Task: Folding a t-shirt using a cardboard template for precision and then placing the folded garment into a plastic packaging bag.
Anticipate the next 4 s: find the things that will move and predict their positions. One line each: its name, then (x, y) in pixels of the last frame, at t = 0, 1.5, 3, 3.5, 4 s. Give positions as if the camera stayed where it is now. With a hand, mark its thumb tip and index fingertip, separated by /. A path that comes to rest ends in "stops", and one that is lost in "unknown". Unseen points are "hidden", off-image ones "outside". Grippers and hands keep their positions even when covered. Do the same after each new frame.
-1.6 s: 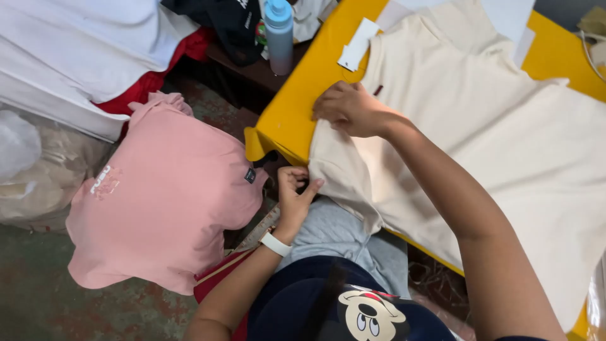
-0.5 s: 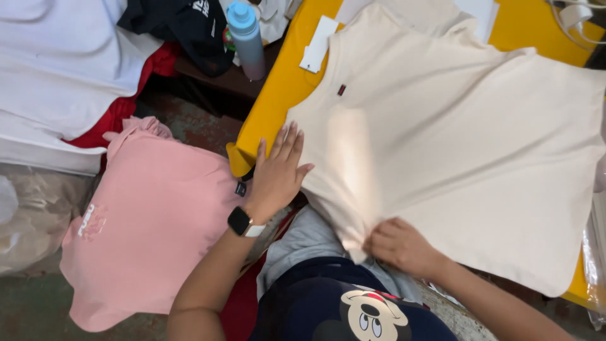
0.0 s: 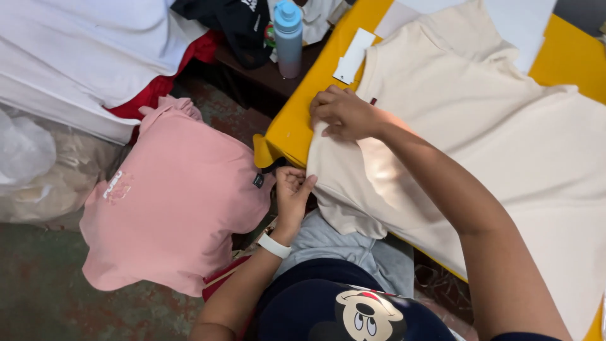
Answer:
cream t-shirt: (464, 147) (479, 127) (449, 126) (460, 133) (473, 144)
left hand: (312, 175)/(297, 172) (378, 36)/(370, 25) (392, 61)/(389, 27) (393, 69)/(394, 37) (388, 62)/(393, 40)
right hand: (322, 135)/(312, 128) (383, 16)/(384, 25) outside (441, 34)/(440, 29) (489, 249)/(479, 260)

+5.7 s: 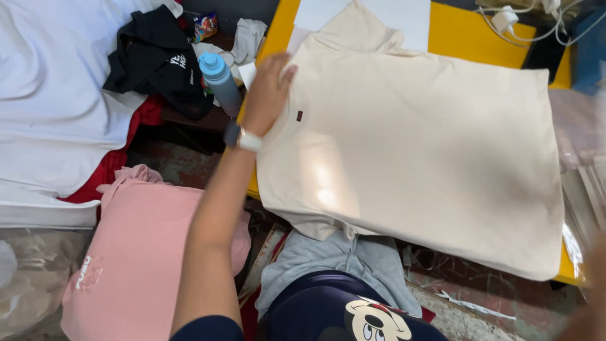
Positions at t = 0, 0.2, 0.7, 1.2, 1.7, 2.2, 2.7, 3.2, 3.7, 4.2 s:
cream t-shirt: (407, 152) (407, 152) (407, 152) (407, 152) (401, 140) (386, 141) (406, 129) (413, 124) (412, 116) (409, 114)
grey cardboard template: hidden (357, 155) (312, 134) (297, 129) (300, 122) (306, 120) (338, 102) (339, 96) stops
left hand: (294, 74)/(295, 64) (305, 143)/(308, 131) (264, 146)/(265, 134) (242, 165)/(239, 165) (297, 227)/(292, 201) (304, 195)/(293, 200) (310, 95)/(301, 102) (310, 94)/(297, 107) (310, 93)/(302, 103) (310, 93)/(303, 102)
right hand: (568, 226)/(563, 195) (381, 200)/(381, 175) (344, 111)/(352, 93) (321, 125)/(321, 90) (307, 169)/(292, 139) (314, 167)/(297, 141) (330, 146)/(323, 106) (427, 234)/(456, 213) (546, 179)/(548, 172) (549, 180)/(557, 184)

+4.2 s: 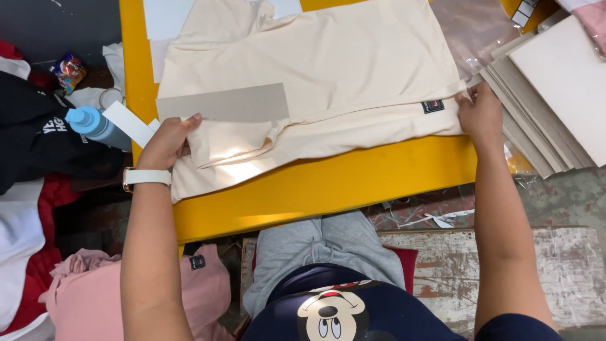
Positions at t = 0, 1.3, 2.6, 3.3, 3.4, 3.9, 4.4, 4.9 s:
cream t-shirt: (312, 90) (330, 96) (326, 94) (317, 102) (322, 102) (309, 98) (305, 101) (305, 106)
left hand: (201, 115)/(201, 126) (202, 113)/(204, 116) (202, 127)/(200, 104) (199, 120)/(199, 106) (180, 125)/(177, 107) (139, 208)/(125, 210) (171, 197)/(174, 196) (165, 195)/(166, 205)
right hand: (463, 96)/(472, 98) (264, 128)/(252, 121) (219, 94)/(221, 91) (211, 138)/(200, 112) (212, 142)/(199, 113) stops

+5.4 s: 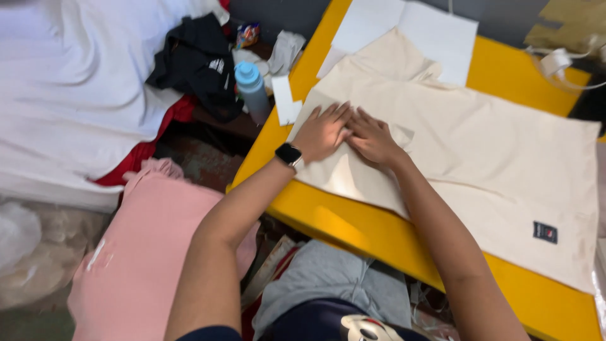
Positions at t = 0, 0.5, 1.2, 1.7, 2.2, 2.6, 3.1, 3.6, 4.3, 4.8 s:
cream t-shirt: (445, 152) (456, 134) (435, 176) (445, 186) (424, 183) (433, 186) (432, 185) (437, 186) (436, 181) (446, 185)
left hand: (350, 134)/(352, 110) (346, 131)/(348, 106) (322, 84)/(323, 91) (366, 137)/(358, 108) (363, 144)/(354, 112) (363, 145)/(357, 114) (335, 147)/(348, 142) (336, 121)/(342, 103) (319, 103)/(321, 97) (325, 89)/(318, 96)
right hand: (349, 135)/(343, 118) (386, 43)/(385, 41) (321, 205)/(337, 200) (325, 221)/(336, 215) (601, 161)/(605, 158) outside (481, 203)/(471, 196) (409, 143)/(411, 123) (337, 141)/(333, 131) (341, 137)/(334, 129)

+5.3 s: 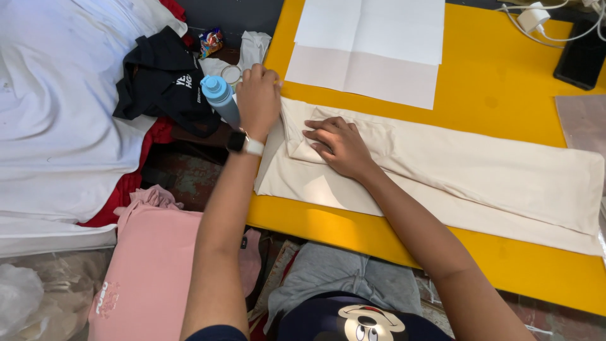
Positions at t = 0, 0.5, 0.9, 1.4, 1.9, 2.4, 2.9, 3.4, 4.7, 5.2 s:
cream t-shirt: (426, 173) (421, 174) (408, 176) (333, 153) (308, 148) (431, 185) (442, 196) (428, 183) (426, 174) (551, 99)
left hand: (283, 90)/(284, 86) (342, 161)/(325, 130) (338, 150)/(335, 131) (346, 156)/(336, 129) (337, 157)/(338, 134) (352, 153)/(362, 144) (385, 137)/(386, 136) (370, 141)/(346, 151) (381, 114)/(372, 112) (433, 64)/(420, 56)
right hand: (313, 145)/(306, 138) (386, 162)/(382, 135) (561, 203)/(602, 212) (319, 102)/(315, 77) (385, 120)/(387, 114) (507, 243)/(509, 233) (494, 125)/(495, 128) (469, 137)/(472, 134) (478, 122)/(483, 124) unknown

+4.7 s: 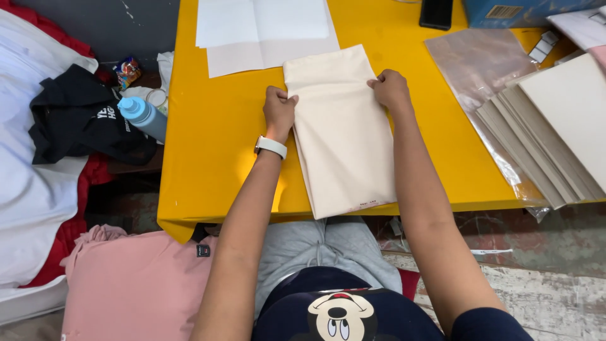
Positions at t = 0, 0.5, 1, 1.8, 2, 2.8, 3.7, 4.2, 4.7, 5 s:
cream t-shirt: (341, 133) (368, 28) (353, 109) (353, 113) (351, 108) (345, 100) (345, 106) stops
left hand: (291, 93)/(283, 93) (299, 31)/(284, 26) (320, 161)/(331, 143) (333, 137)/(332, 133) (329, 131)/(331, 127) (325, 146)/(325, 142) (380, 144)/(376, 145) (396, 131)/(389, 143) (395, 128)/(390, 137) (396, 120)/(393, 124)

